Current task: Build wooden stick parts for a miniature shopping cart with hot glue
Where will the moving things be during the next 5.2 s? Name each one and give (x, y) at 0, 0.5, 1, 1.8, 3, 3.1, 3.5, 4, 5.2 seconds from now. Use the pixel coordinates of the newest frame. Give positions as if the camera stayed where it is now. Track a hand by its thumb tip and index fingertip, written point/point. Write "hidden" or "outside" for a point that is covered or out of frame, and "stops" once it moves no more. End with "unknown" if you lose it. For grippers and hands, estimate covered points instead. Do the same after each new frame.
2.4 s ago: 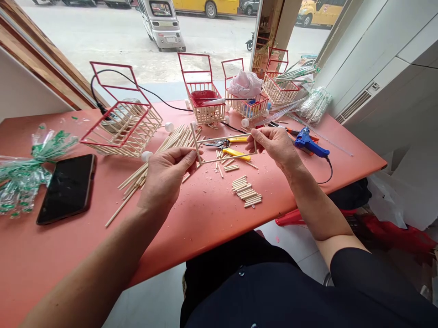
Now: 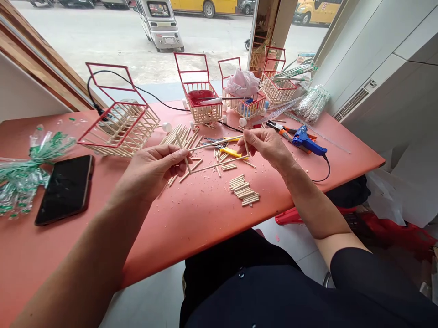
rectangular wooden stick frame: (216, 154) (196, 134) (208, 151) (209, 153) (207, 151) (210, 156) (233, 182) (236, 190) (232, 189)
bunch of short wooden sticks: (244, 190) (244, 190) (244, 190) (242, 191) hidden hidden (215, 165) stops
left hand: (192, 153)/(187, 158) (164, 142)/(156, 145) (179, 152)/(177, 157) (180, 155)/(176, 157) (175, 153)/(172, 155) (178, 156)/(174, 159) (216, 180)/(207, 185) (220, 194)/(206, 207) (199, 185)/(204, 187)
right hand: (242, 126)/(238, 146) (222, 172)/(213, 171) (216, 143)/(217, 147) (241, 208)/(228, 179) (196, 173)/(198, 170) (196, 170)/(199, 169) (260, 140)/(250, 149) (257, 176)/(253, 174) (255, 189)/(247, 179)

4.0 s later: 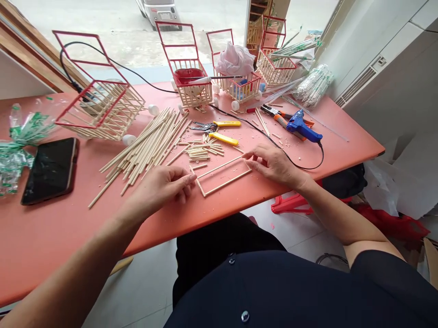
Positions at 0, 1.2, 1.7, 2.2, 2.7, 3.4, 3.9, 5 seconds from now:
rectangular wooden stick frame: (223, 176) (221, 175) (221, 179) (221, 181) (222, 180) (221, 179) (219, 179) (209, 182)
left hand: (205, 178)/(192, 191) (185, 170)/(192, 172) (177, 171)/(187, 167) (187, 174)/(192, 169) (195, 203)/(201, 188) (196, 206)/(202, 185) (207, 216)/(206, 186) (210, 208)/(203, 180)
right hand: (247, 162)/(243, 160) (244, 175)/(238, 165) (244, 177)/(237, 166) (245, 177)/(238, 166) (247, 178)/(239, 167) (247, 180)/(238, 168) (241, 196)/(231, 170) (208, 205)/(208, 171)

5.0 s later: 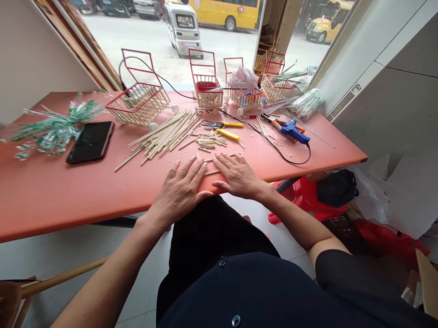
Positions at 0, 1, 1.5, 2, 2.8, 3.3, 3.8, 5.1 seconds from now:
rectangular wooden stick frame: (211, 167) (214, 165) (214, 165) (218, 164) (212, 154) (212, 146) (211, 147) (201, 137)
blue hot glue gun: (294, 132) (294, 132) (294, 132) (294, 132) (294, 132) (289, 131) (301, 128) (228, 116)
left hand: (209, 189)/(207, 165) (208, 186)/(206, 165) (195, 172)/(195, 159) (195, 164)/(197, 164) (199, 141)/(197, 142) (207, 124)/(200, 128) (206, 122)/(202, 130) (192, 118)/(192, 124)
right hand: (208, 186)/(212, 160) (215, 178)/(220, 155) (214, 170)/(215, 154) (219, 154)/(220, 155) (218, 148)/(217, 153) (285, 139)/(293, 129) (299, 134)/(301, 134) (227, 123)/(230, 137)

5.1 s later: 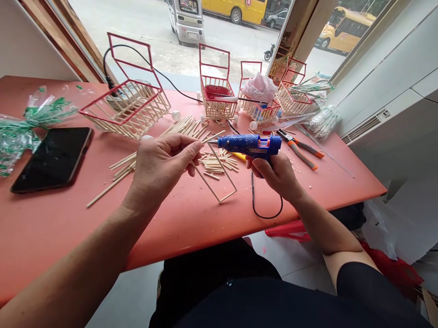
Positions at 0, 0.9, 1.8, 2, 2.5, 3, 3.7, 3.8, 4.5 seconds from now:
rectangular wooden stick frame: (214, 171) (215, 172) (214, 173) (214, 173) (214, 174) (215, 174) (216, 175) (216, 176) (224, 181)
left hand: (204, 144)/(202, 152) (206, 143)/(204, 153) (205, 144)/(205, 152) (205, 145)/(205, 153) (206, 144)/(205, 153) (205, 145)/(206, 152) (204, 146)/(209, 155) (203, 146)/(208, 154) (214, 146)/(208, 154)

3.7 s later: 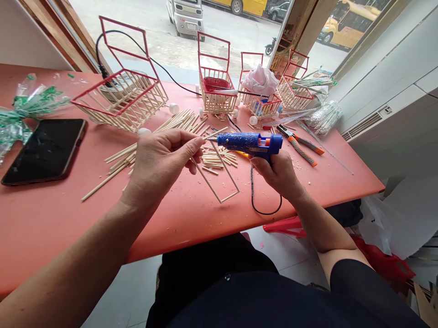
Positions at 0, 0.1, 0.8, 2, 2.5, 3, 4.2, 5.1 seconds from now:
rectangular wooden stick frame: (215, 169) (215, 170) (223, 176) (145, 150) (146, 148) (147, 148) (176, 155) (226, 171)
left hand: (202, 139)/(208, 148) (202, 139)/(207, 147) (213, 139)/(207, 147) (216, 139)/(212, 148) (218, 140)/(214, 148) (221, 141)/(215, 151) (222, 141)/(214, 152) (208, 147)/(209, 159)

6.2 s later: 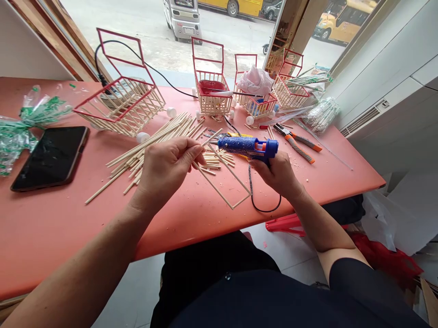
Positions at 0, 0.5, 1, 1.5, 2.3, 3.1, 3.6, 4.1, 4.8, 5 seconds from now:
rectangular wooden stick frame: (224, 174) (224, 179) (208, 176) (164, 150) (168, 151) (226, 171) (229, 167) (229, 157) (231, 151) (229, 154)
blue hot glue gun: (250, 147) (252, 147) (250, 147) (252, 147) (262, 141) (306, 137) (304, 139) (312, 144) stops
left hand: (202, 147)/(204, 160) (211, 146)/(209, 157) (212, 143)/(209, 152) (212, 147)/(211, 155) (212, 142)/(207, 153) (211, 148)/(205, 158) (214, 146)/(206, 155) (209, 143)/(204, 150) (202, 143)/(203, 152) (203, 149)/(203, 157)
right hand: (246, 160)/(248, 160) (246, 161)/(249, 161) (245, 162)/(248, 163) (247, 160)/(250, 162) (255, 156)/(254, 150) (308, 137)/(308, 140) (303, 145)/(304, 138) (282, 140)/(269, 150) (257, 138)/(255, 150) (255, 140)/(254, 151)

